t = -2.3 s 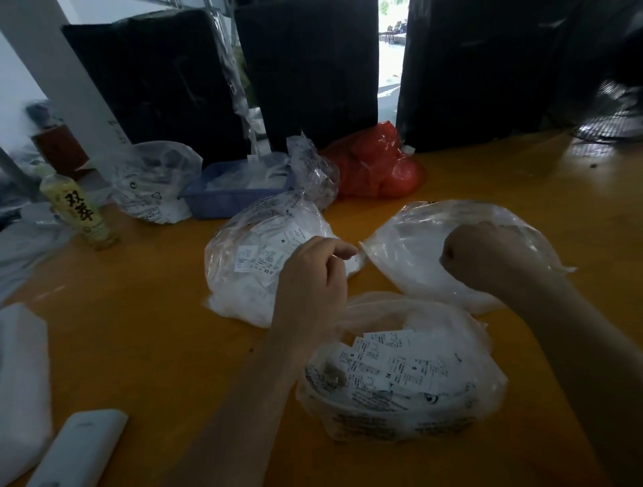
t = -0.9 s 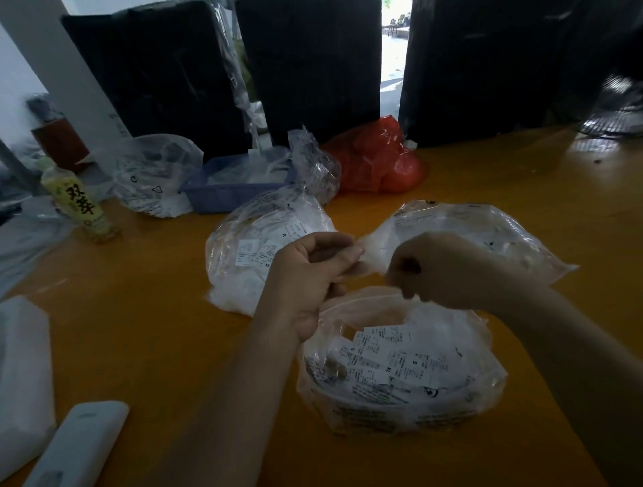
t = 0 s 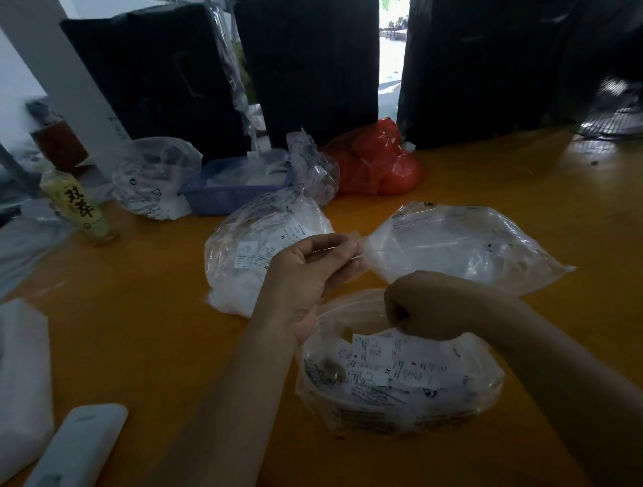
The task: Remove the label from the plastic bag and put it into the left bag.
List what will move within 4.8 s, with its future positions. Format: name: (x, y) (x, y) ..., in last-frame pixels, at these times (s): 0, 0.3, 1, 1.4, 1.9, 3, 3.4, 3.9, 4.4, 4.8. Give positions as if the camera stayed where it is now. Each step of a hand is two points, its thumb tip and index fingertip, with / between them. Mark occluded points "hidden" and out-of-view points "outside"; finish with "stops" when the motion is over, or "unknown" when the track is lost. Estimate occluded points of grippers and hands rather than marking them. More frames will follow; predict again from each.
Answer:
small clear plastic pouch: (350, 251) (349, 251) (353, 249) (354, 248) (359, 250) (365, 252) (282, 255) hidden hidden hidden
white printed label: hidden (387, 312) (399, 217) (381, 239) (371, 245) (367, 250) (283, 255) hidden hidden hidden
left hand: (352, 246)/(349, 238) (349, 249)/(349, 239) (346, 245)/(347, 237) (349, 241)/(350, 235) (354, 240)/(355, 235) (352, 247)/(353, 236) (271, 247)/(270, 232) (279, 249)/(274, 243) (302, 228)/(322, 227) (392, 258)/(383, 251)
right hand: (400, 320)/(399, 322) (395, 296)/(392, 295) (415, 204)/(406, 200) (397, 220)/(385, 217) (388, 222)/(392, 214) (386, 232)/(380, 224) (465, 253)/(462, 267) (458, 266)/(457, 273) (442, 246)/(456, 264) (383, 268)/(403, 266)

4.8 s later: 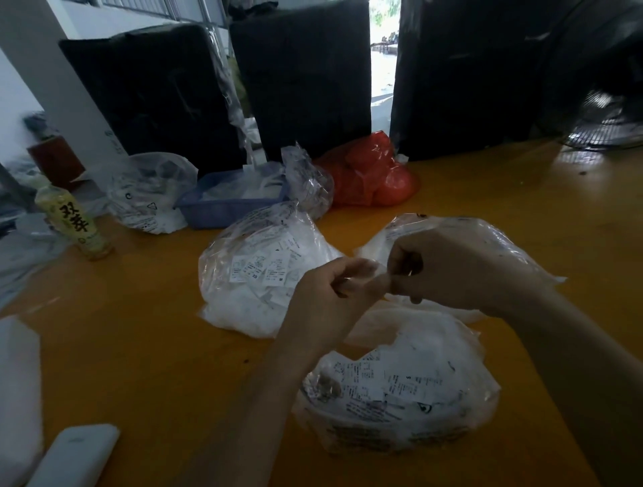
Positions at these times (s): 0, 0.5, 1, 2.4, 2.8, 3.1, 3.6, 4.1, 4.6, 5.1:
small clear plastic pouch: (380, 275) (368, 279) (350, 271) (348, 255) (351, 254) (355, 258) (355, 268) (357, 269) (362, 271) (351, 272)
white printed label: hidden hidden hidden (394, 236) (393, 232) (391, 235) (377, 257) (380, 267) (372, 271) (355, 275)
left hand: (384, 272)/(376, 264) (367, 278)/(368, 277) (366, 268)/(359, 264) (342, 259)/(342, 249) (346, 258)/(350, 249) (353, 261)/(357, 249) (364, 267)/(362, 253) (361, 257)/(353, 253) (368, 264)/(362, 255) (355, 252)/(353, 246)
right hand: (376, 283)/(395, 280) (375, 272)/(375, 267) (367, 267)/(372, 265) (401, 245)/(403, 247) (400, 221)/(389, 219) (396, 224)/(387, 223) (383, 244)/(370, 244) (382, 256)/(377, 253) (371, 263)/(371, 248) (361, 257)/(365, 262)

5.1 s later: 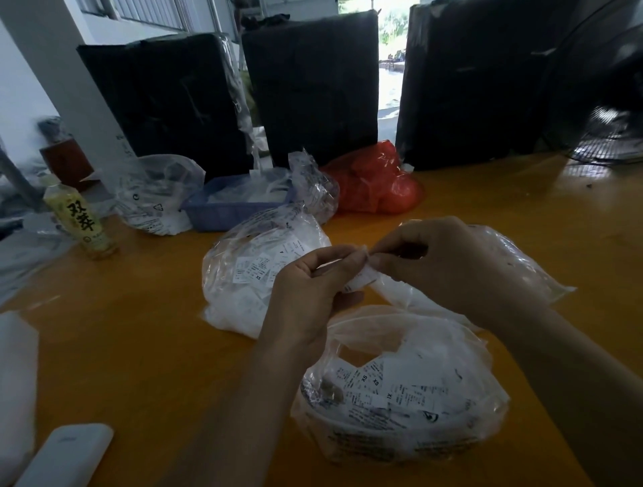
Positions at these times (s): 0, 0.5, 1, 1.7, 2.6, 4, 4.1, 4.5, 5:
small clear plastic pouch: (358, 271) (355, 259) (347, 259) (262, 253) hidden hidden hidden hidden hidden
white printed label: (362, 275) (355, 259) (345, 261) (262, 253) hidden hidden hidden hidden hidden
small clear plastic pouch: hidden hidden hidden hidden hidden (369, 263) (370, 265) (362, 252) (377, 277)
left hand: (362, 251)/(359, 246) (370, 254)/(363, 240) (353, 260)/(355, 239) (269, 252)/(263, 234) (288, 245)/(314, 232) (371, 262)/(370, 258) (372, 263)/(371, 257) (365, 253)/(371, 253) (387, 276)/(384, 275)
right hand: (367, 257)/(372, 261) (367, 252)/(376, 265) (394, 224)/(395, 229) (394, 281)/(403, 285) (434, 253)/(461, 277) (381, 260)/(383, 263) (377, 262)/(383, 267) (376, 256)/(387, 271) (380, 260)/(387, 262)

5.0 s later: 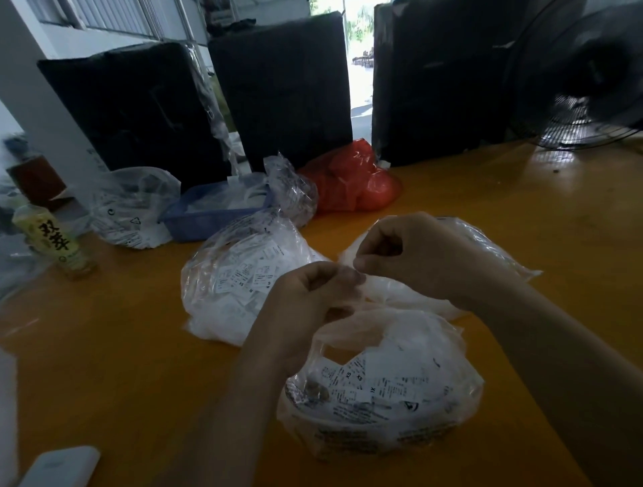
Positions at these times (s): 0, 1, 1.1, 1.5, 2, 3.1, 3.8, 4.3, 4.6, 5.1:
small clear plastic pouch: (351, 276) (343, 267) (341, 265) (338, 262) (342, 260) (332, 259) (333, 269) (334, 272) (250, 277) hidden
white printed label: hidden (371, 332) (372, 314) (375, 236) (377, 221) (359, 228) (334, 270) (334, 272) (250, 277) hidden
left hand: (360, 274)/(358, 273) (334, 267)/(335, 259) (332, 264)/(335, 257) (323, 258)/(326, 252) (331, 261)/(333, 254) (331, 258)/(343, 259) (332, 260)/(334, 254) (330, 264)/(328, 246) (247, 272)/(252, 254) (263, 278)/(268, 252)
right hand: (352, 259)/(360, 260) (377, 323)/(386, 324) (375, 309)/(382, 310) (385, 248)/(383, 223) (377, 229)/(376, 226) (361, 230)/(360, 229) (345, 247)/(345, 249) (350, 248)/(346, 247) (441, 268)/(436, 281) (408, 275)/(420, 279)

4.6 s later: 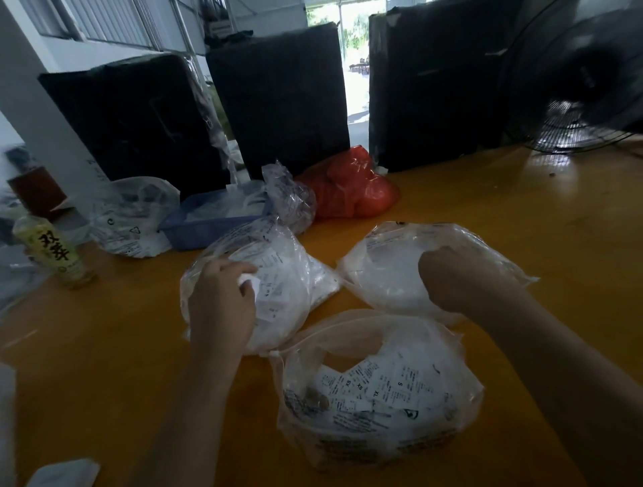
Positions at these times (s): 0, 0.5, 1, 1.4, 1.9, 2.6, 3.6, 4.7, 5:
small clear plastic pouch: hidden hidden hidden hidden (351, 263) (334, 260) (323, 268) (332, 264) (333, 264)
white printed label: hidden hidden hidden hidden hidden hidden (377, 311) (373, 237) (373, 233)
left hand: (245, 280)/(251, 263) (261, 286)/(267, 260) (267, 269)/(283, 254) (314, 268)/(338, 260) (340, 266)/(353, 269) (343, 270)/(340, 266) (331, 277)/(332, 264) (330, 265)/(340, 261) (332, 267)/(341, 261)
right hand: (439, 273)/(434, 286) (406, 281)/(418, 284) (420, 287)/(418, 292) (404, 254)/(414, 272) (377, 268)/(384, 281) (353, 261)/(361, 276) (360, 298)/(360, 287) (360, 240)/(355, 223) (361, 235)/(355, 217)

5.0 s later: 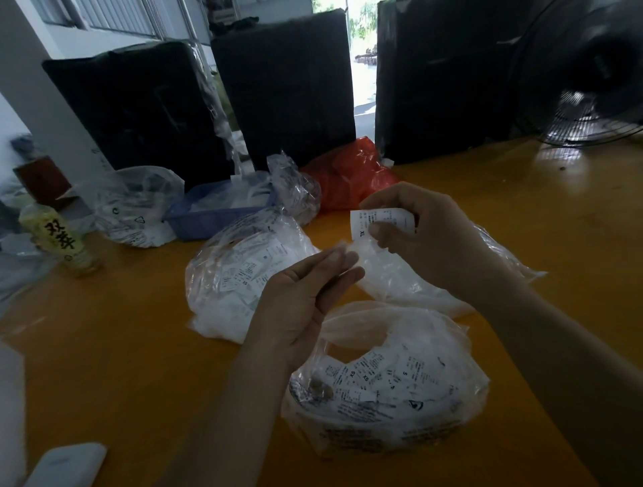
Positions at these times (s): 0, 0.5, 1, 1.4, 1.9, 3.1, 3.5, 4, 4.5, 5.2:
small clear plastic pouch: (340, 255) (338, 256) (337, 257) (341, 258) (335, 257) (334, 265) (334, 268) (275, 247) hidden hidden
white printed label: (381, 224) (383, 222) (379, 226) (376, 227) (373, 236) (335, 265) (335, 268) (275, 247) hidden hidden
left hand: (338, 257)/(347, 252) (338, 264)/(340, 253) (335, 256)/(336, 249) (334, 254)/(340, 249) (331, 250)/(338, 248) (331, 252)/(334, 247) (333, 251)/(333, 245) (275, 253)/(278, 223) (260, 281)/(268, 253) (313, 253)/(330, 251)
right hand: (368, 226)/(363, 207) (371, 225)/(366, 202) (368, 228)/(364, 203) (365, 230)/(359, 205) (360, 241)/(356, 222) (346, 245)/(343, 241) (350, 252)/(347, 247) (385, 227)/(387, 232) (414, 284)/(408, 287) (410, 260)/(438, 269)

